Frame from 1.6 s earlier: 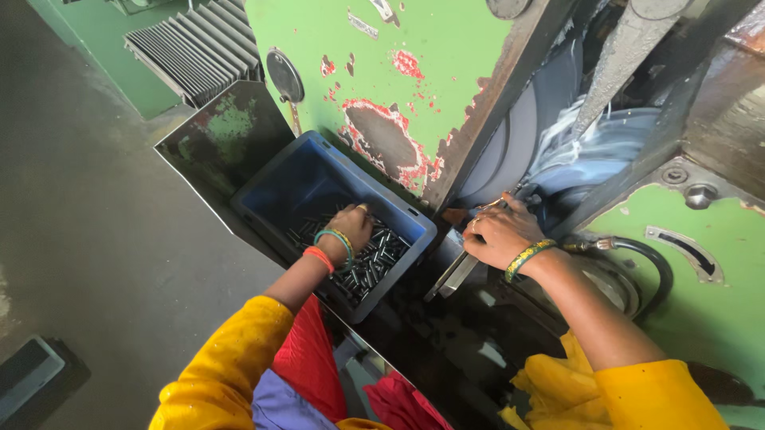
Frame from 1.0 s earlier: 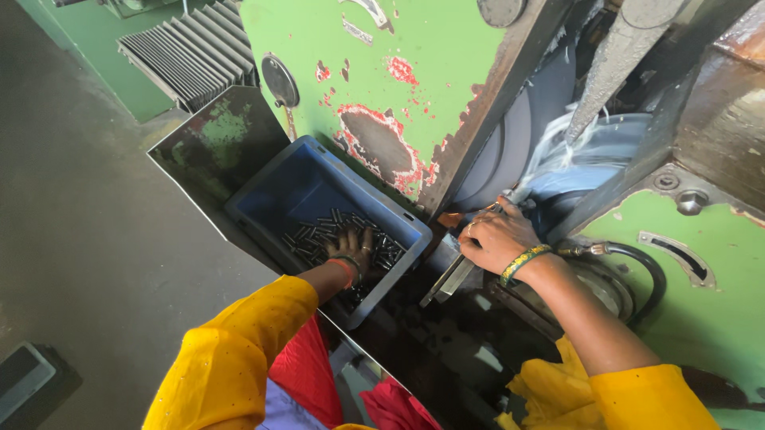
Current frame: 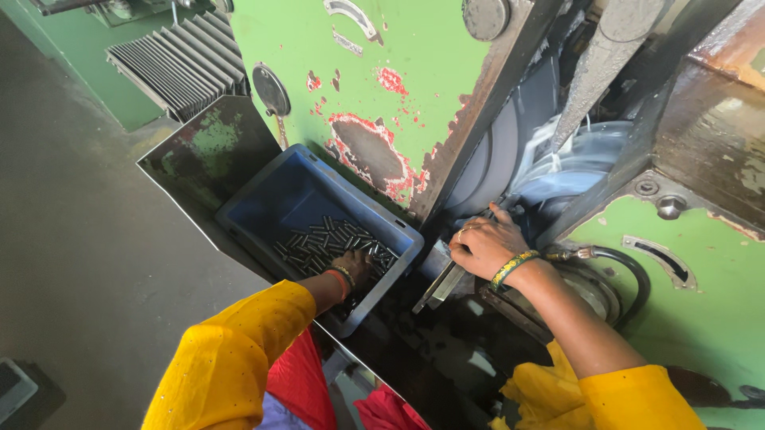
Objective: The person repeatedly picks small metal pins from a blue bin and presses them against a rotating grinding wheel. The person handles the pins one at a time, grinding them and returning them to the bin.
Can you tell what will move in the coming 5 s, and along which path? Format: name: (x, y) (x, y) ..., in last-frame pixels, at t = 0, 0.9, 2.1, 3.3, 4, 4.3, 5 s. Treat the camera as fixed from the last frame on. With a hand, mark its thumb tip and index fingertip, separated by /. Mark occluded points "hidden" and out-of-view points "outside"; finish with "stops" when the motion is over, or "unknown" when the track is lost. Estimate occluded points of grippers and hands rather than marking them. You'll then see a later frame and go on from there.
handful of small metal pins: hidden (355, 246) (417, 264) (414, 266) (419, 270) (364, 254) (415, 273)
left hand: (365, 270)/(366, 257) (356, 221)/(368, 227) (444, 267)/(444, 263) (438, 275)/(437, 264) (423, 239)/(440, 250) (358, 239)/(365, 238) (430, 275)/(436, 266)
right hand: (455, 253)/(459, 253) (455, 254)/(459, 252) (458, 250)/(460, 245) (456, 252)/(460, 247) (442, 267)/(451, 251) (449, 267)/(455, 261) (455, 256)/(459, 253)

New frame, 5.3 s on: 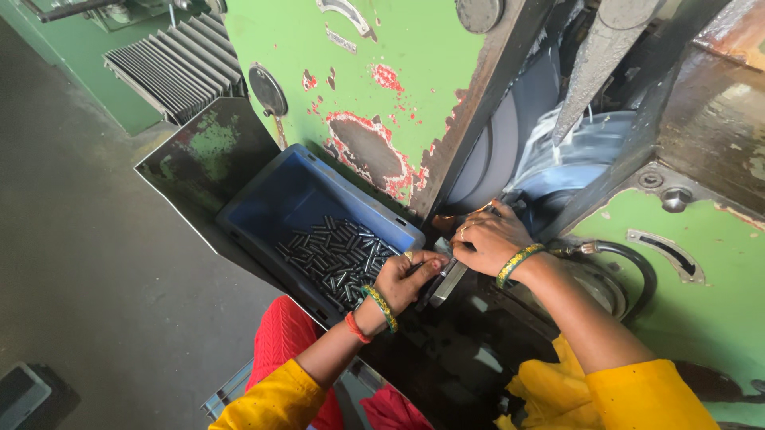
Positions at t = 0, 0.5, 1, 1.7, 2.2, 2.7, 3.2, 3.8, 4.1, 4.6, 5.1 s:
left hand: (435, 266)/(443, 265) (425, 274)/(443, 251) (426, 264)/(431, 257) (431, 252)/(442, 264) (429, 276)/(434, 238) (438, 278)/(438, 258) (432, 252)/(436, 236) (377, 277)/(365, 266) (351, 274)/(341, 264) (339, 277)/(341, 263) (340, 278)/(342, 264)
right hand: (457, 251)/(461, 247) (448, 265)/(454, 251) (454, 257)/(457, 249) (445, 266)/(448, 249) (455, 257)/(457, 249) (457, 250)/(462, 244) (448, 270)/(454, 250) (452, 259)/(456, 254) stops

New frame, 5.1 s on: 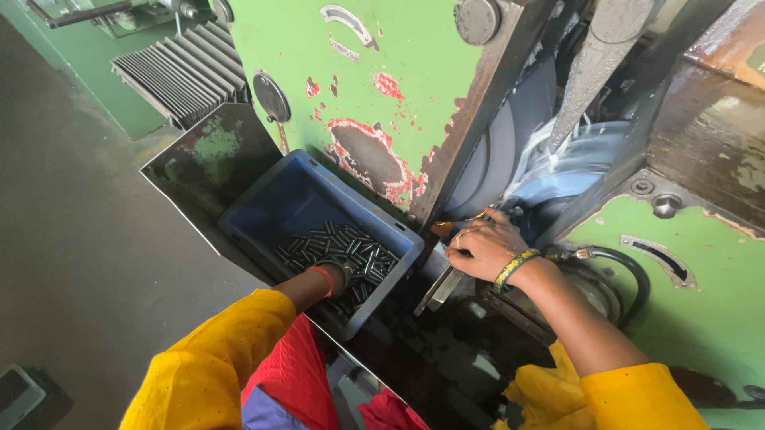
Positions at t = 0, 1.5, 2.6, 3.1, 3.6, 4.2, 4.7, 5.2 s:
handful of small metal pins: hidden (343, 245) (415, 275) (412, 273) (414, 261) (388, 273) (403, 279) (399, 273)
left hand: (339, 282)/(342, 268) (346, 230)/(360, 230) (425, 268)/(436, 264) (437, 272)/(443, 269) (432, 259)/(447, 258) (389, 258)/(400, 250) (409, 266)/(421, 259) (429, 266)/(440, 273)

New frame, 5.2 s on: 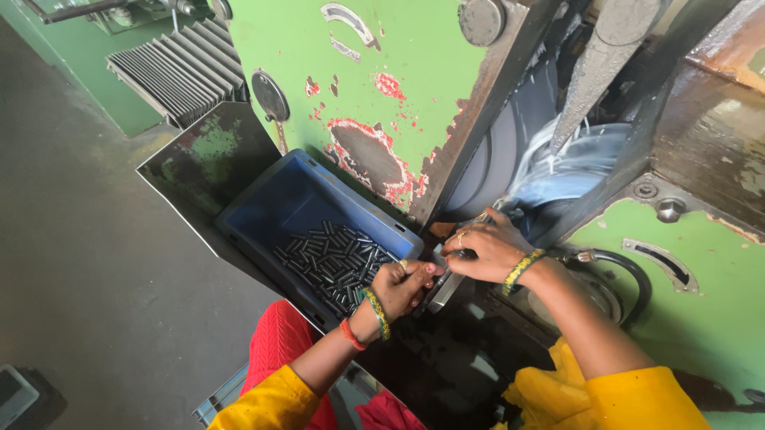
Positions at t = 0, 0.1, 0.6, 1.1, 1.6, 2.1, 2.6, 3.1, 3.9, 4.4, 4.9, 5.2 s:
handful of small metal pins: (398, 275) (397, 274) (393, 269) (406, 276) (414, 273) (413, 275) (408, 279) (403, 284) (416, 276) stops
left hand: (429, 268)/(439, 275) (433, 256)/(437, 280) (397, 240)/(406, 246) (413, 279)/(420, 261) (427, 269)/(436, 256) (441, 279)/(439, 272) (428, 257)/(442, 267) (407, 259)/(424, 258) (432, 281)/(434, 269) (434, 264)/(445, 264) (411, 279)/(424, 254) (411, 271)/(420, 260)
right hand: (450, 266)/(448, 254) (446, 279)/(449, 257) (451, 266)/(454, 261) (455, 259)/(460, 254) (458, 256)/(464, 258) (457, 257)/(460, 256) (443, 273)/(452, 260) (454, 261)/(457, 258) (457, 255)/(460, 253) (450, 272)/(445, 254) (451, 264)/(455, 259) (454, 260)/(459, 255)

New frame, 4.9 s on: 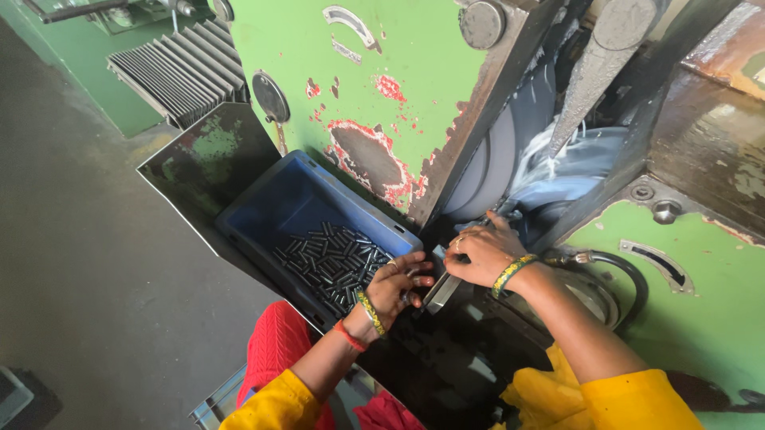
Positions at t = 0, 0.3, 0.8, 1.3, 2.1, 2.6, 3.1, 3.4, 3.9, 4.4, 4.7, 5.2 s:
handful of small metal pins: (414, 275) (418, 278) hidden hidden (430, 268) (436, 273) hidden hidden hidden hidden hidden hidden
left hand: (411, 280)/(424, 255) (411, 271)/(420, 261) (434, 276)/(433, 276) (438, 272)/(445, 260) (435, 278)/(432, 244) (437, 285)/(437, 266) (440, 281)/(445, 268) (445, 281)/(441, 258) (452, 282)/(437, 240) (365, 243)/(360, 225) (372, 268)/(347, 231) (339, 294)/(353, 269)

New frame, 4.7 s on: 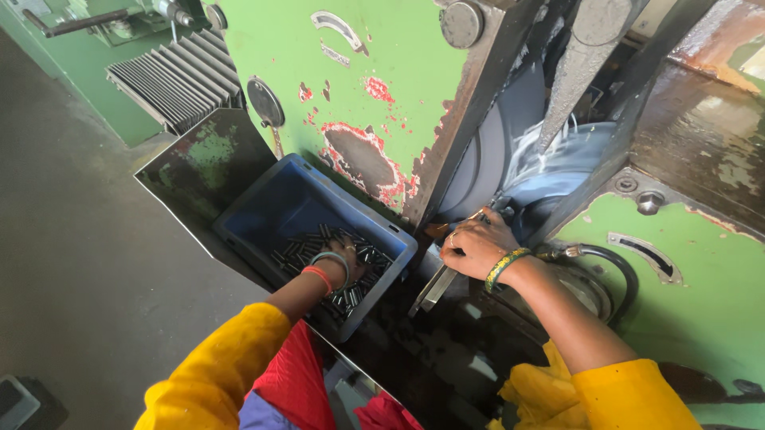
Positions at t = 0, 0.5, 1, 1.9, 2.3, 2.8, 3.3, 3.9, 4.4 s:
handful of small metal pins: hidden hidden hidden (369, 268) (370, 261) (401, 274) (405, 276) (403, 268) (401, 263)
left hand: (369, 269)/(343, 233) (338, 296)/(352, 271) (352, 298)/(354, 271) (374, 254)/(380, 256) (367, 242)/(384, 251) (398, 262)/(408, 260) (429, 278)/(429, 273) (425, 257)/(438, 256) (410, 268)/(414, 249)

